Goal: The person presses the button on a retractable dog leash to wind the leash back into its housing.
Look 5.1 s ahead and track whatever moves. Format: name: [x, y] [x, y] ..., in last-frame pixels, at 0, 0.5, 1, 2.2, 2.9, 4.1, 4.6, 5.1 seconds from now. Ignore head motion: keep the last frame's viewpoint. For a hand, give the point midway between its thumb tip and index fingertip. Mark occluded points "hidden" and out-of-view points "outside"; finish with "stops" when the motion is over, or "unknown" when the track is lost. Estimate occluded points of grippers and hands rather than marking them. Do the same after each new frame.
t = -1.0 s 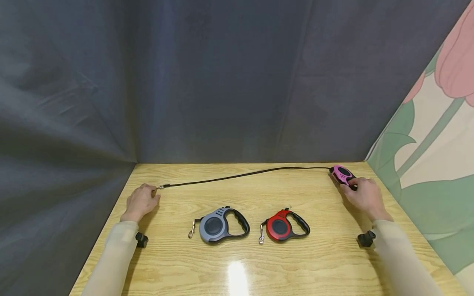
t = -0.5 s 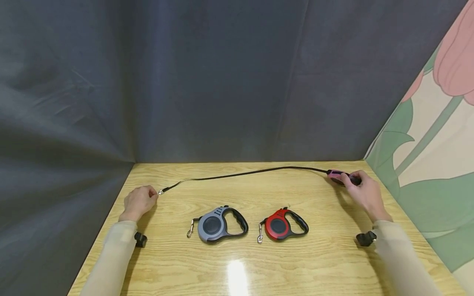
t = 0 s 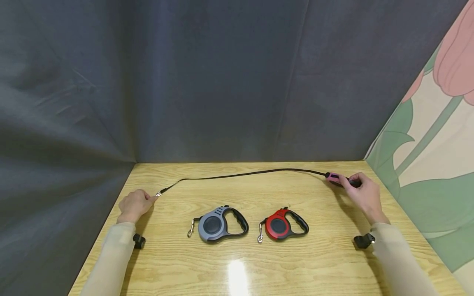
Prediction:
pink retractable dog leash: [337, 179] [338, 179] [339, 180] [338, 180] [338, 181] [345, 178] [348, 184] [346, 187]
left hand: [158, 200] [158, 203] [154, 198] [150, 201] [145, 197] [136, 196] [133, 194] [130, 194]
right hand: [351, 180] [352, 182] [353, 183] [352, 185] [354, 183] [361, 181] [368, 182] [368, 182]

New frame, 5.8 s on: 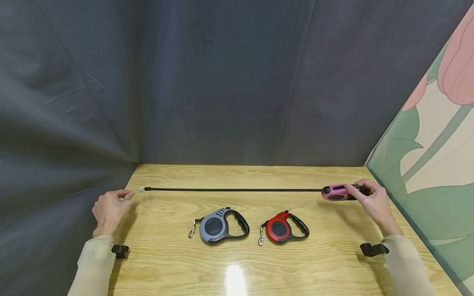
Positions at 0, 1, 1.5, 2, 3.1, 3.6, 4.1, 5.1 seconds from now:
pink retractable dog leash: [338, 192] [331, 193] [327, 193] [324, 193] [321, 193] [316, 194] [310, 194] [301, 195]
left hand: [136, 193] [138, 193] [139, 195] [141, 195] [144, 194] [148, 195] [149, 196] [156, 196]
right hand: [354, 189] [346, 192] [341, 193] [338, 193] [334, 193] [330, 193] [323, 193] [315, 195]

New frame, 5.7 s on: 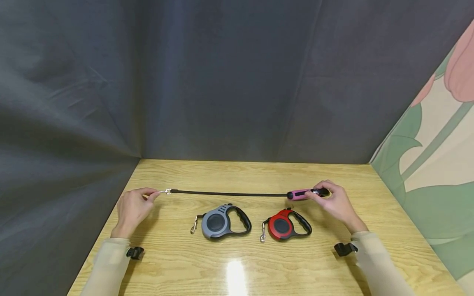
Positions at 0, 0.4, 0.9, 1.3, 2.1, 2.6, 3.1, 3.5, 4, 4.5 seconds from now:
pink retractable dog leash: [302, 195] [300, 196] [298, 196] [294, 196] [286, 196] [281, 195] [276, 194] [270, 196] [262, 196] [255, 197]
left hand: [163, 192] [166, 192] [168, 193] [170, 194] [174, 195] [178, 196] [182, 197] [185, 198] [191, 199] [195, 200]
right hand: [315, 194] [313, 196] [310, 196] [307, 196] [298, 196] [294, 195] [288, 195] [283, 196] [273, 197] [266, 198]

